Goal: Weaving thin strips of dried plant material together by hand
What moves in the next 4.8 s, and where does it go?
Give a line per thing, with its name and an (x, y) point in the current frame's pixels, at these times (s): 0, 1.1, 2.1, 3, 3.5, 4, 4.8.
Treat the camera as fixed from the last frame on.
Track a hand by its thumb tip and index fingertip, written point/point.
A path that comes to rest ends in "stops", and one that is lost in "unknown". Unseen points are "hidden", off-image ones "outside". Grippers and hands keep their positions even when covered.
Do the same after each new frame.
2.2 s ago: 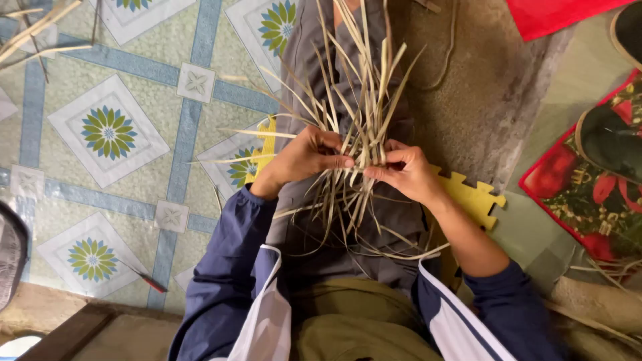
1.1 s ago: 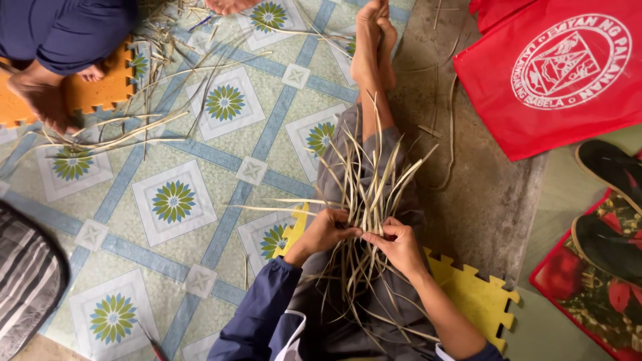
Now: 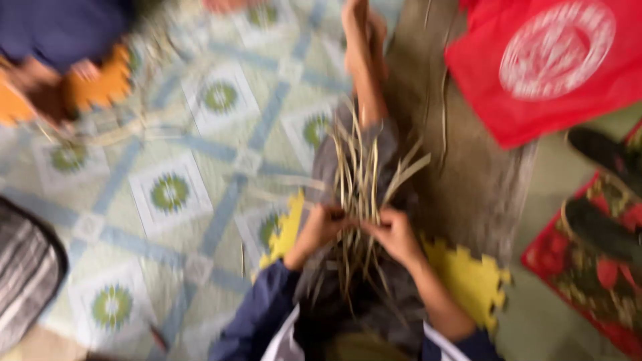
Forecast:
partly woven bunch of dried plant strips: (360, 218) (366, 221) stops
left hand: (354, 221)/(340, 226) (350, 228)/(348, 231) (296, 231)/(297, 226) (377, 239)/(370, 246) (374, 239)/(369, 250) (365, 263)/(368, 268) (362, 215)/(363, 212)
right hand: (360, 225)/(365, 227) (383, 228)/(392, 228) (357, 229)/(361, 226) (381, 246)/(381, 244) (373, 247)/(374, 246) stops

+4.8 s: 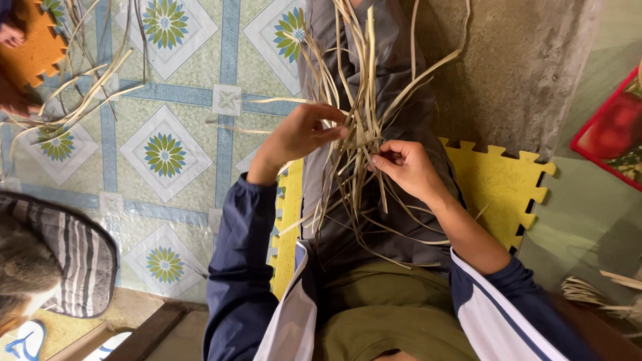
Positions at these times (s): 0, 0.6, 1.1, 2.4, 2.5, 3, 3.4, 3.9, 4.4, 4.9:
left hand: (348, 134)/(351, 129) (357, 144)/(354, 144) (356, 142)/(355, 142) (357, 160)/(351, 157) (357, 160)/(351, 158) (353, 158)/(339, 150) (363, 139)/(348, 129) (361, 142)/(345, 138) (354, 142)/(344, 135) (351, 142)/(340, 138)
right hand: (370, 160)/(373, 155) (377, 145)/(382, 144) (379, 127)/(376, 122) (382, 147)/(383, 151) (382, 147)/(382, 151) (381, 142)/(380, 153) (383, 144)/(388, 143) (382, 131)/(391, 110) (366, 151)/(369, 134) (378, 131)/(371, 126)

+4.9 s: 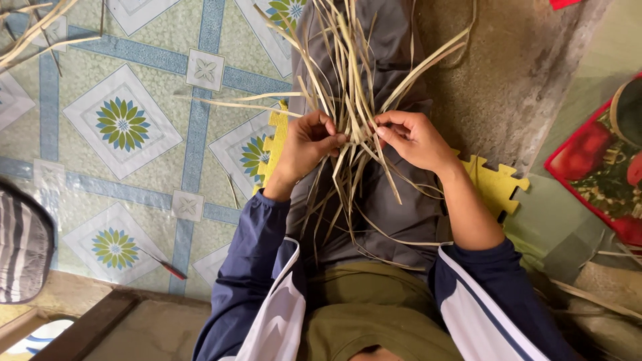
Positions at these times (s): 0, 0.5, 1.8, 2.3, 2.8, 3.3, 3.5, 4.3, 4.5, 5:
partly woven bunch of dried plant strips: (358, 133) (366, 139) (371, 127) (378, 125) (375, 125) (367, 126) stops
left hand: (347, 139)/(336, 133) (358, 142)/(351, 135) (371, 139)/(357, 118) (372, 127)/(356, 119) (368, 125)/(360, 118) (362, 126)/(358, 113) (360, 125)/(356, 113) (356, 129)/(353, 121) (351, 128)/(351, 120) (356, 130)/(353, 117)
right hand: (377, 130)/(370, 124) (379, 140)/(374, 126) (394, 121)/(378, 112) (393, 132)/(382, 116) (387, 128)/(378, 117) (378, 131)/(374, 121) (379, 127)/(373, 119) (400, 127)/(395, 121) (407, 124)/(402, 118) (381, 125)/(383, 120)

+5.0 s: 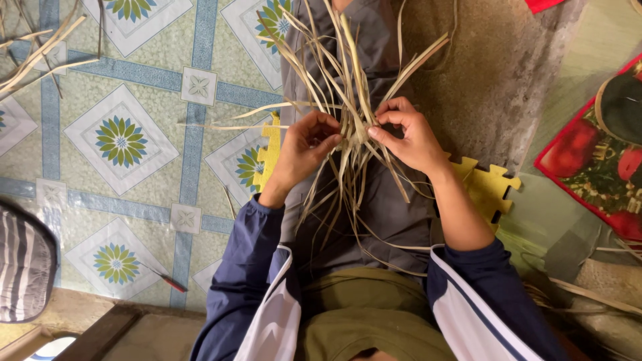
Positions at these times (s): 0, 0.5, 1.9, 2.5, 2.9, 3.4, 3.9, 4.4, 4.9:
left hand: (344, 137)/(341, 125) (345, 153)/(346, 131) (339, 128)/(339, 123) (342, 131)/(347, 125) (350, 137)/(352, 135) (350, 141)/(346, 147) (354, 135)/(357, 122) (362, 136)/(353, 136) (343, 138)/(342, 133)
right hand: (369, 132)/(371, 126) (373, 126)/(375, 121) (371, 118)/(371, 110) (366, 129)/(367, 124) (370, 127)/(371, 124) (366, 137)/(363, 124) (360, 142)/(362, 135) (362, 140)/(366, 140) (346, 135)/(357, 130)

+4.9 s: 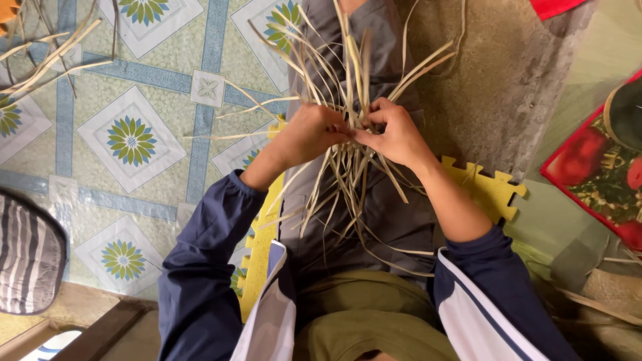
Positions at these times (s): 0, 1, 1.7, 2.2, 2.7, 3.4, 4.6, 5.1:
partly woven bunch of dried plant strips: (355, 133) (347, 133) (346, 140) stops
left hand: (348, 140)/(347, 135) (339, 143)/(339, 140) (331, 135)/(337, 136) (335, 144)/(339, 139) (332, 145)/(334, 141) (329, 148)/(335, 142) (328, 149)/(336, 127) (332, 150)/(334, 122)
right hand: (351, 137)/(362, 133) (335, 137)/(356, 137) (343, 148)/(361, 145) (349, 147)/(356, 139) (352, 144)/(359, 136) (346, 145)/(353, 141) (345, 140)/(347, 132) (347, 139)/(350, 130)

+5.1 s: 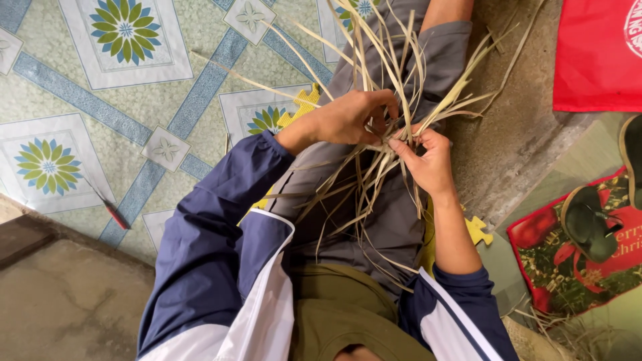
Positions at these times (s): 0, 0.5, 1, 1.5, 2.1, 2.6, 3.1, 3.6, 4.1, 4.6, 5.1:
left hand: (379, 146)/(397, 121) (379, 148)/(396, 128) (375, 148)/(383, 140) (386, 145)/(386, 140) (385, 146)/(382, 140) (371, 142)/(375, 139) stops
right hand: (389, 140)/(395, 134) (385, 142)/(389, 137) (388, 141)/(390, 134) (390, 140)/(392, 135) (382, 144)/(391, 138) (375, 146)/(383, 139) (377, 143)/(382, 139) (379, 138)/(383, 136) (375, 147)/(385, 139) stops

